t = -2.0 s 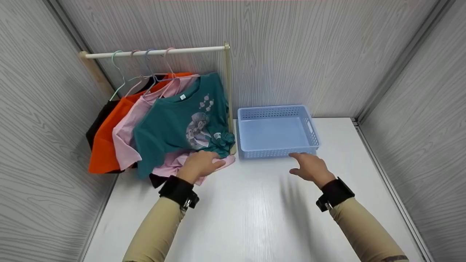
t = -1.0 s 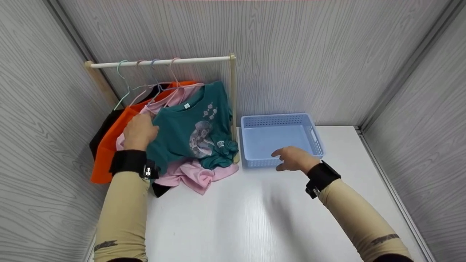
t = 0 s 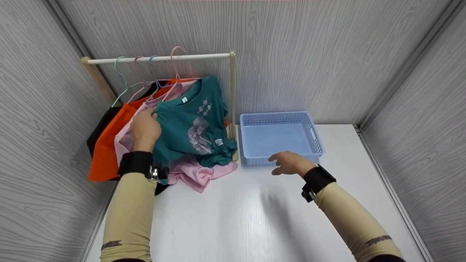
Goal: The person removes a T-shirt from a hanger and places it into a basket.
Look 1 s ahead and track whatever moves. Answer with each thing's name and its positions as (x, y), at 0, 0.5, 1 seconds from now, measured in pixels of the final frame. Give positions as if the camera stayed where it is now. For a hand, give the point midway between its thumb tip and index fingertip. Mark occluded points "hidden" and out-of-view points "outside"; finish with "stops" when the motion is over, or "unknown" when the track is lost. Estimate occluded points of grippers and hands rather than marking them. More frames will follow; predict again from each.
teal T-shirt: (189, 125) (179, 139) (192, 154)
pink hanger: (178, 82) (178, 100) (202, 122)
left hand: (152, 108) (135, 120) (153, 131)
right hand: (267, 163) (267, 164) (257, 141)

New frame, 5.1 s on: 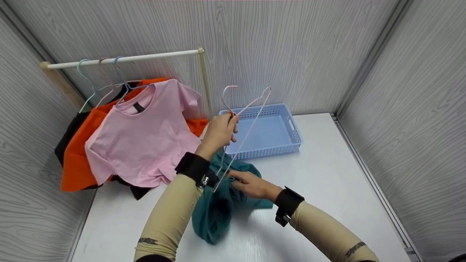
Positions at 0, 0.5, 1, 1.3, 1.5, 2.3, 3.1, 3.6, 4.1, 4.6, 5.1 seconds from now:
teal T-shirt: (224, 199) (225, 195) (225, 195) (225, 195) (225, 195) (225, 195) (225, 195) (223, 197) (232, 195) (251, 167) (257, 121)
pink hanger: (240, 124) (220, 123) (180, 119) (173, 96) (178, 86) (189, 86) stops
left hand: (235, 118) (214, 120) (175, 116) (169, 92) (173, 81) (186, 88) (162, 155) (185, 181) (192, 176) (191, 178) (186, 184)
right hand: (225, 178) (241, 181) (253, 186) (255, 186) (256, 186) (252, 190) (233, 182) (221, 202) (235, 188) (248, 147) (259, 103)

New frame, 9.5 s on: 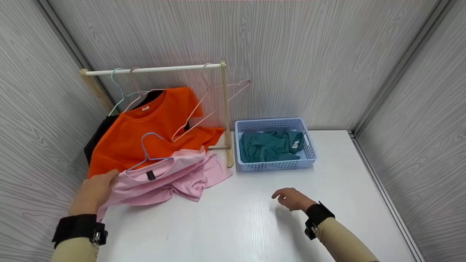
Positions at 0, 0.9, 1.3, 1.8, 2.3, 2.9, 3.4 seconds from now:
pink T-shirt: (166, 180) (218, 183) (234, 185) (254, 188) (251, 190) (250, 184) (251, 183)
blue hanger: (148, 160) (217, 152) (238, 145) (259, 145) (258, 150) (239, 149) (238, 147)
left hand: (116, 177) (183, 159) (205, 153) (234, 151) (254, 147) (233, 146) (232, 147)
right hand: (273, 195) (272, 166) (276, 157) (291, 149) (288, 155) (305, 155) (303, 156)

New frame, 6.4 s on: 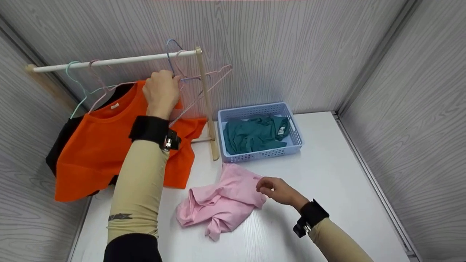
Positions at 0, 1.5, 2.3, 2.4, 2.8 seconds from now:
pink T-shirt: (224, 202) (223, 204) (234, 209) (237, 204) (256, 174)
blue hanger: (180, 82) (190, 83) stops
left hand: (173, 76) (168, 173) (187, 189) (188, 189) (193, 190)
right hand: (255, 186) (224, 206) (236, 192) (241, 188) (262, 158)

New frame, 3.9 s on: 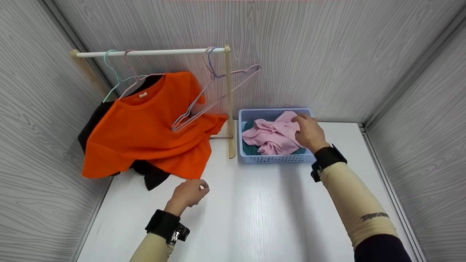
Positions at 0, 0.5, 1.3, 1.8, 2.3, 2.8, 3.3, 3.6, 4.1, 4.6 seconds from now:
orange T-shirt: (151, 126) (151, 126) (151, 126) (158, 127) (162, 127) (153, 128) (154, 152) (157, 160) (178, 162) (209, 163)
dusty pink hanger: (138, 81) (138, 81) (138, 81) (141, 82) (144, 79) (132, 78) (132, 122) (140, 143) (176, 157) (218, 156)
left hand: (205, 186) (189, 164) (118, 112) (120, 109) (124, 105) (107, 107) (106, 144) (110, 163) (138, 165) (180, 156)
right hand: (292, 123) (290, 155) (292, 193) (291, 198) (288, 202) (285, 203) (283, 203) (282, 203) (274, 194) (267, 155)

